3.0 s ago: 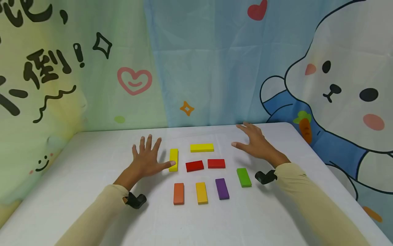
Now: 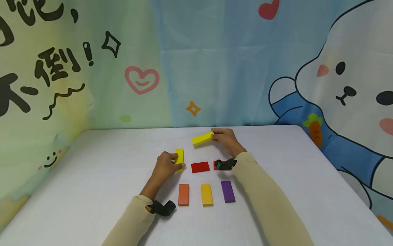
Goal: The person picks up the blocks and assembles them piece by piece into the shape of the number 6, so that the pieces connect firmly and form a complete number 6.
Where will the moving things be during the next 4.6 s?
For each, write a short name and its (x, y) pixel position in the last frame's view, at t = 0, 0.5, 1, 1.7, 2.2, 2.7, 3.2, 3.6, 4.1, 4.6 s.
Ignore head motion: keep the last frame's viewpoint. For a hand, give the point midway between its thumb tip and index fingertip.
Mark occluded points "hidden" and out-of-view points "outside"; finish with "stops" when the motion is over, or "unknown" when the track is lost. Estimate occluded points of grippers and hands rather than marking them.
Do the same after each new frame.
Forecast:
long bright yellow block: (203, 139) (197, 140) (192, 142) (191, 140) stops
right hand: (216, 132) (210, 132) (204, 134) (203, 134) (202, 134) (202, 132) (203, 132) (201, 131) (201, 148) (204, 161)

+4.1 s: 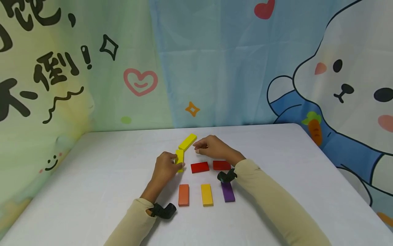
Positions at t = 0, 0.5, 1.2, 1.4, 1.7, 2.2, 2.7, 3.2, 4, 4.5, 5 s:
red block: (200, 167) (200, 167) (198, 167) (196, 168) (195, 169) (195, 169) (192, 172) stops
right hand: (200, 148) (204, 161) (204, 166) (201, 167) (201, 168) (200, 167) (198, 171) (197, 172) (196, 171) (206, 163) (218, 159)

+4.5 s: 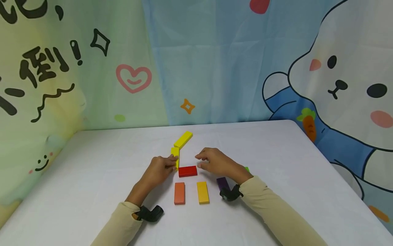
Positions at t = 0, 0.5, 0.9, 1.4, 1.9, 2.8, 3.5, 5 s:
red block: (219, 162) (219, 162) (219, 162) (216, 163) (216, 163) (217, 164) (215, 167) (207, 170)
right hand: (201, 161) (214, 157) (218, 157) (220, 159) (220, 161) (221, 162) (218, 165) (210, 169)

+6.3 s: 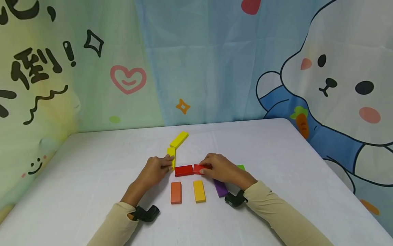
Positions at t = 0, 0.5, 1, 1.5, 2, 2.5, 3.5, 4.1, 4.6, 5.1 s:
purple block: (221, 189) (221, 189) (221, 189) (219, 185) (220, 182) (221, 178) stops
right hand: (204, 167) (212, 163) (219, 176) (219, 179) (221, 180) (221, 176) (219, 172) (232, 164) (240, 170) (240, 173)

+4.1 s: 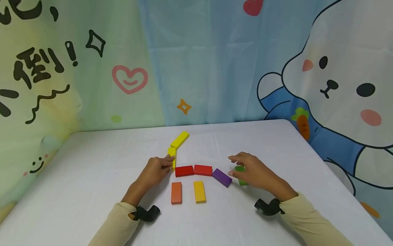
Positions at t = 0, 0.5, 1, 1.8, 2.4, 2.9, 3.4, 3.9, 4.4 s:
green block: (241, 176) (242, 176) (242, 175) (242, 183) (238, 197) stops
right hand: (233, 165) (240, 170) (240, 174) (240, 182) (235, 196) (233, 196) (235, 199) (233, 197) (232, 198)

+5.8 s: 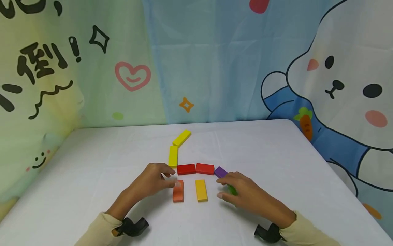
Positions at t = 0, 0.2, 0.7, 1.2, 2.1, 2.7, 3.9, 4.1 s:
orange block: (178, 191) (178, 191) (178, 190) (179, 189) (170, 180) (173, 177) stops
golden yellow block: (201, 191) (201, 191) (201, 190) (199, 190) (197, 190) (189, 193) (182, 195) (182, 195)
left hand: (182, 178) (185, 182) (186, 187) (187, 185) (174, 170) (177, 170) stops
right hand: (221, 188) (215, 188) (205, 188) (198, 190) (203, 186) (195, 190) (189, 194) (188, 195)

